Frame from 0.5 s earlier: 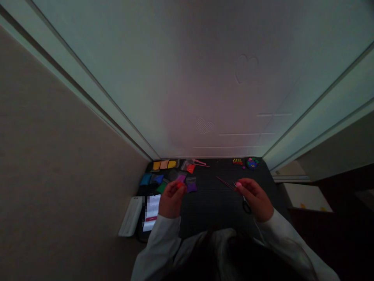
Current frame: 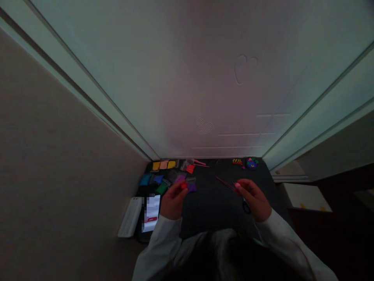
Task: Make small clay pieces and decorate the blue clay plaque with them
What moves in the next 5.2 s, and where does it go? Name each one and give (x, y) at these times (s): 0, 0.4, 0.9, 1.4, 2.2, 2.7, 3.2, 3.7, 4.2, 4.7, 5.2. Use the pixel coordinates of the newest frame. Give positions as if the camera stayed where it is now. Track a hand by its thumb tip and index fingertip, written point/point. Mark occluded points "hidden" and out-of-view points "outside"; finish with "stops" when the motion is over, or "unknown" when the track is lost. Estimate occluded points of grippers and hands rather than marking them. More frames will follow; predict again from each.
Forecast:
small red clay piece: (183, 186) (173, 189) (180, 188) (182, 186) (178, 187) (183, 189) (178, 187) (176, 186) (176, 184) (179, 185) (184, 188)
left hand: (187, 190)/(182, 181) (170, 183)/(176, 190) (186, 190)/(179, 187) (180, 185)/(180, 183) (182, 188)/(177, 187) (182, 187)/(184, 188) (182, 189)/(176, 185) (175, 186)/(177, 186) (175, 184)/(178, 184) (178, 185)/(180, 186) (183, 186)/(185, 188)

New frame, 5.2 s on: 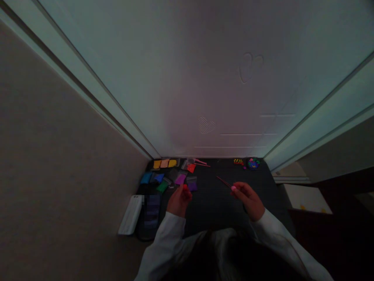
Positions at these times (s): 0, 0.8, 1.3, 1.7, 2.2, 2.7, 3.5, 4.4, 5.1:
small pink clay ball: (233, 188) (233, 190) (232, 191) (232, 192) (231, 192) (232, 194) (230, 195) stops
left hand: (184, 185)/(187, 188) (173, 202)/(171, 204) (171, 197)/(167, 195) (187, 195)/(185, 193) (184, 190)/(187, 199) (187, 189)/(187, 187) (187, 190)/(188, 190) (184, 190)/(186, 189) (192, 193)/(188, 187)
right hand: (234, 189)/(234, 186) (234, 190)/(233, 187) (233, 191)/(233, 189) (232, 194)/(233, 189) (231, 193)/(232, 189) (230, 195)/(232, 189) (230, 196)/(229, 193) stops

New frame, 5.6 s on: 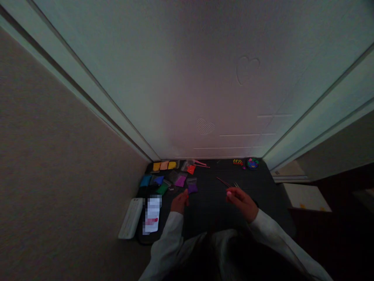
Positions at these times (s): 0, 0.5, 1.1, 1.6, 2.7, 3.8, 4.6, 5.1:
left hand: (187, 190)/(187, 201) (188, 191)/(190, 191) (186, 191)/(187, 190) unknown

